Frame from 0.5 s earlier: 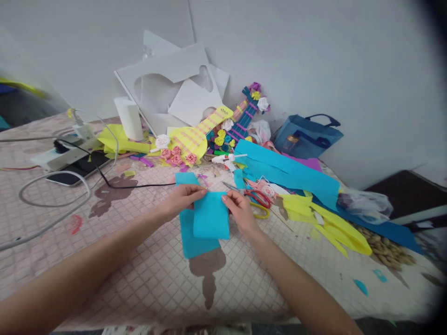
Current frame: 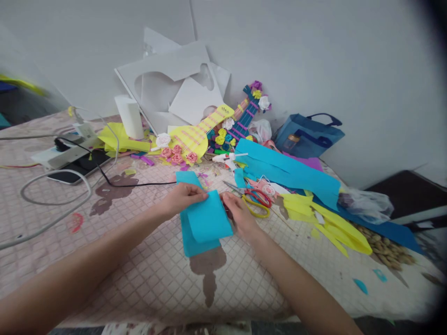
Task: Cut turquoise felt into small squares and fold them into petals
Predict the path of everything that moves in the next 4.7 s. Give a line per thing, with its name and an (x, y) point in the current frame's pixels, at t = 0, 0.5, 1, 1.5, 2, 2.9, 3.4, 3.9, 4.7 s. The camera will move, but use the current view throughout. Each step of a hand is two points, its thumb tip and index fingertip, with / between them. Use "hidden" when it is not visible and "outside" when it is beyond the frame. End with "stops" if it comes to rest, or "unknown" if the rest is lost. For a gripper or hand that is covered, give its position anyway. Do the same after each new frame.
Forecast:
small folded turquoise felt piece: (210, 218) (207, 200) (213, 219) (216, 213) (207, 226) (199, 225) stops
left hand: (211, 197)/(204, 204) (199, 181)/(194, 189) (213, 199)/(208, 205) (213, 196)/(202, 203) (212, 209)/(200, 212) (203, 221)/(197, 223) (198, 221)/(189, 216) (197, 223)/(185, 213) (197, 224)/(185, 212)
right hand: (223, 195)/(220, 206) (219, 198)/(222, 201) (218, 202)/(221, 205) (225, 196)/(229, 202) (226, 194)/(219, 204) (215, 209)/(217, 198) (212, 216)/(211, 214) (211, 217)/(212, 211) (213, 216)/(215, 212)

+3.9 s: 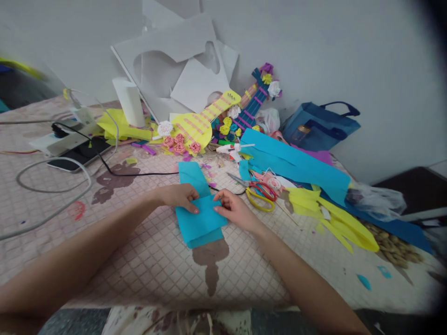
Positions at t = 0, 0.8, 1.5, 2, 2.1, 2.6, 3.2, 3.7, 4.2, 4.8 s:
small folded turquoise felt piece: (200, 219) (202, 219) (197, 221) (199, 219) (199, 218) (199, 220) (199, 219) (200, 219) (215, 200) (208, 189)
left hand: (200, 214)/(187, 204) (199, 215)/(187, 203) (208, 204)/(198, 205) (204, 187)/(203, 187) (204, 185)/(205, 184) (187, 250)/(196, 213) (195, 236)/(196, 203) (170, 209)/(174, 186) (208, 199)/(197, 197) (198, 172)/(192, 180)
right hand: (214, 209)/(215, 203) (216, 207)/(218, 204) (215, 207)/(212, 191) (217, 207)/(214, 195) (217, 207)/(215, 198) (217, 207)/(215, 202) (216, 207)/(216, 203) (217, 204)/(218, 199) (230, 187)/(231, 180) (234, 185)/(227, 175)

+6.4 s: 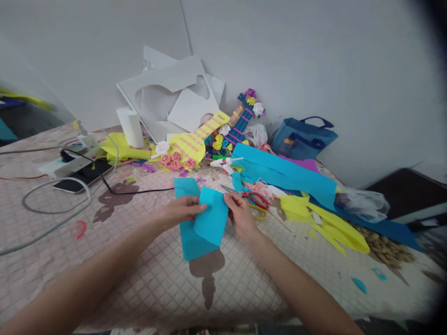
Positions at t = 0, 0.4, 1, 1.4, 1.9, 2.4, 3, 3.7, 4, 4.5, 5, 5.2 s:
small folded turquoise felt piece: (211, 217) (197, 209) (202, 219) (200, 222) (203, 211) (191, 190) (183, 179) (181, 177) (181, 177) (182, 180) (183, 184) (180, 184)
scissors with red and yellow handles: (252, 201) (246, 199) (243, 188) (228, 202) (234, 198) (228, 209) (221, 222) stops
left hand: (207, 203)/(209, 205) (201, 202)/(204, 202) (201, 210)/(203, 212) (205, 213)/(209, 210) (201, 214)/(207, 206) (184, 191)/(191, 180) (175, 180)/(180, 170) (176, 179)/(181, 164) (175, 179)/(180, 164) (176, 181)/(181, 169) (176, 186)/(183, 174) (173, 187)/(181, 175)
right hand: (224, 196)/(222, 202) (245, 201)/(246, 192) (246, 198)/(245, 193) (216, 214)/(222, 206) (219, 205)/(224, 202) (234, 204)/(213, 211) (232, 208)/(203, 233) (230, 210)/(207, 238) (230, 210)/(207, 237) (231, 207)/(207, 238) stops

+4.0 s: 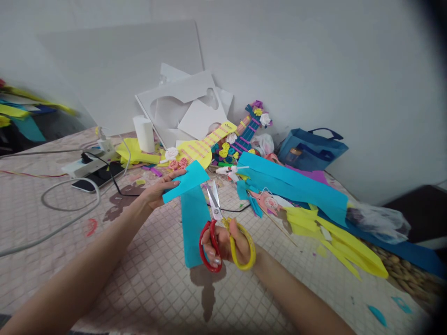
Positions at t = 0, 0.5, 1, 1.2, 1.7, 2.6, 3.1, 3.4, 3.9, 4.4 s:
small folded turquoise felt piece: (187, 182) (188, 185) (189, 189) (186, 189) (185, 191) (185, 190) (186, 193) stops
left hand: (182, 184)/(188, 170) (182, 186)/(188, 174) (182, 191)/(190, 179) (180, 191)/(188, 180) (178, 193)/(184, 183) (177, 192)/(186, 181) (178, 195)/(185, 184) (178, 196)/(186, 185) stops

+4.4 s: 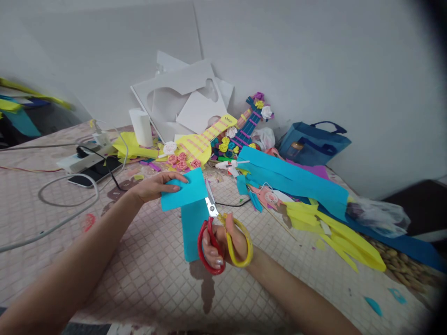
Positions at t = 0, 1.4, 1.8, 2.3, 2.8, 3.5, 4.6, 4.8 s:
small folded turquoise felt piece: (185, 190) (188, 193) (187, 193) (188, 196) (187, 196) (190, 199) (196, 183) (199, 186)
scissors with red and yellow handles: (219, 227) (219, 226) (218, 226) (219, 226) (219, 226) (220, 224) (246, 200) (245, 200)
left hand: (180, 190)/(186, 183) (183, 194)/(188, 187) (181, 193)/(188, 187) (185, 197)/(191, 191) (183, 196)/(189, 189) (186, 200)/(193, 195) (188, 177)/(199, 176) (191, 177)/(202, 175)
right hand: (231, 210)/(209, 243) (230, 210)/(210, 241) (229, 212)/(212, 239) (230, 209)/(211, 239) (229, 210)/(214, 239) (230, 208)/(213, 235) (249, 201)/(251, 194) (241, 198)/(239, 195)

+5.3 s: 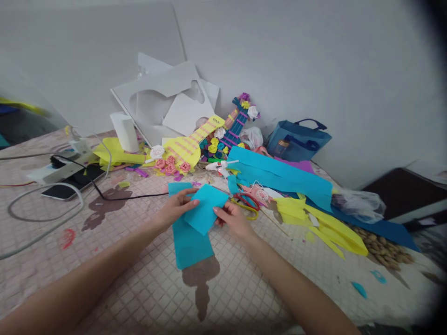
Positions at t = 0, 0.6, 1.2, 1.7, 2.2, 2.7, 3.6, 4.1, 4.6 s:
small folded turquoise felt piece: (205, 207) (200, 208) (203, 208) (206, 205) (203, 214) (205, 218) (203, 223) (204, 218) (202, 217)
left hand: (200, 202)/(200, 192) (195, 199)/(180, 206) (199, 202)/(197, 210) (196, 202)/(194, 201) (194, 194)/(200, 197) (205, 217)/(203, 211) (207, 216)/(201, 222) (202, 205)/(192, 217) (201, 210)/(186, 217)
right hand: (214, 207)/(217, 214) (214, 207)/(219, 214) (215, 207)/(216, 210) (218, 206)/(218, 204) (220, 210)/(215, 210) (214, 209)/(210, 214) (206, 218)/(211, 224) (211, 212)/(214, 219) (214, 208)/(215, 216)

